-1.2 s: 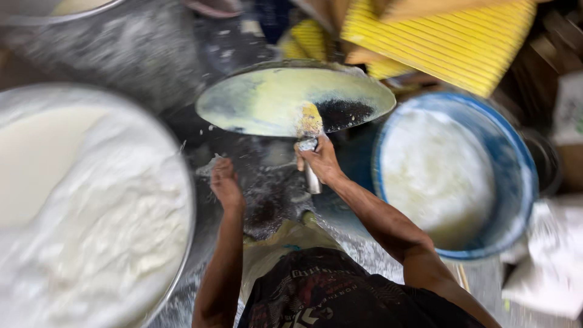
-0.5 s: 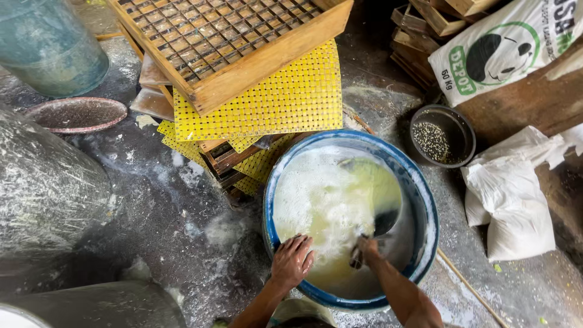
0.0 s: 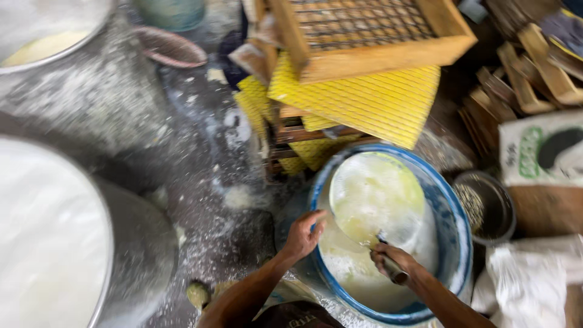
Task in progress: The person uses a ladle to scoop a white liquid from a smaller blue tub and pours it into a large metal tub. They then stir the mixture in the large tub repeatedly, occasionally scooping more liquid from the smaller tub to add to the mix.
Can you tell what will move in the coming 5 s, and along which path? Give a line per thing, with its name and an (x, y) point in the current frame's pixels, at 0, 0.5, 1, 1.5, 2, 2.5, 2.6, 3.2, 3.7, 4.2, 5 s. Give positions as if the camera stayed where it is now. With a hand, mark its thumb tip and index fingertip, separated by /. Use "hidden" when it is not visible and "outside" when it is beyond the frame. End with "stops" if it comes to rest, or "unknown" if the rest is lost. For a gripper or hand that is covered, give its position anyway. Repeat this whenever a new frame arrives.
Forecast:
large round metal ladle: (376, 202) (266, 189) (112, 215) (177, 162) (402, 202) (378, 214) (377, 208) (284, 185) (134, 212) (3, 163) outside
left hand: (322, 225)/(322, 213) (114, 252)/(118, 242) (24, 323)/(32, 303) (109, 244)/(116, 236) (326, 241)/(330, 226) (331, 242)/(335, 230) (332, 241)/(336, 229) (146, 266)/(133, 255) outside outside outside
right hand: (373, 245)/(376, 250) (293, 229)/(295, 235) (165, 240)/(172, 244) (197, 204)/(197, 194) (397, 233)/(403, 240) (363, 244)/(361, 248) (367, 244)/(365, 248) (306, 227)/(309, 233) (180, 234)/(185, 237) (72, 176)/(65, 157) outside

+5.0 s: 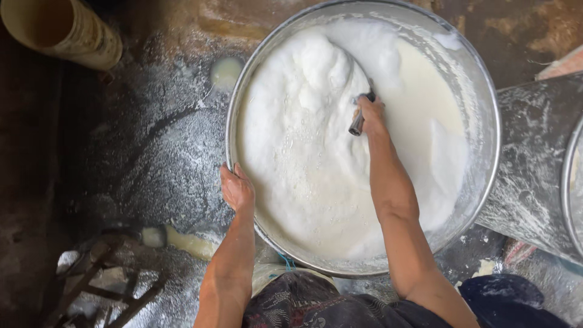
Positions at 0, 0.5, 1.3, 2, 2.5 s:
large round metal ladle: (346, 75) (321, 102) (412, 189) (388, 119) (314, 88)
left hand: (236, 165)/(225, 165) (236, 162)/(226, 162) (293, 223)/(290, 199) (294, 219)/(288, 191) (289, 217)/(284, 190)
right hand: (358, 95)/(364, 90) (331, 125)/(350, 97) (414, 228)/(431, 217) (376, 154)/(377, 162) (333, 107)/(352, 90)

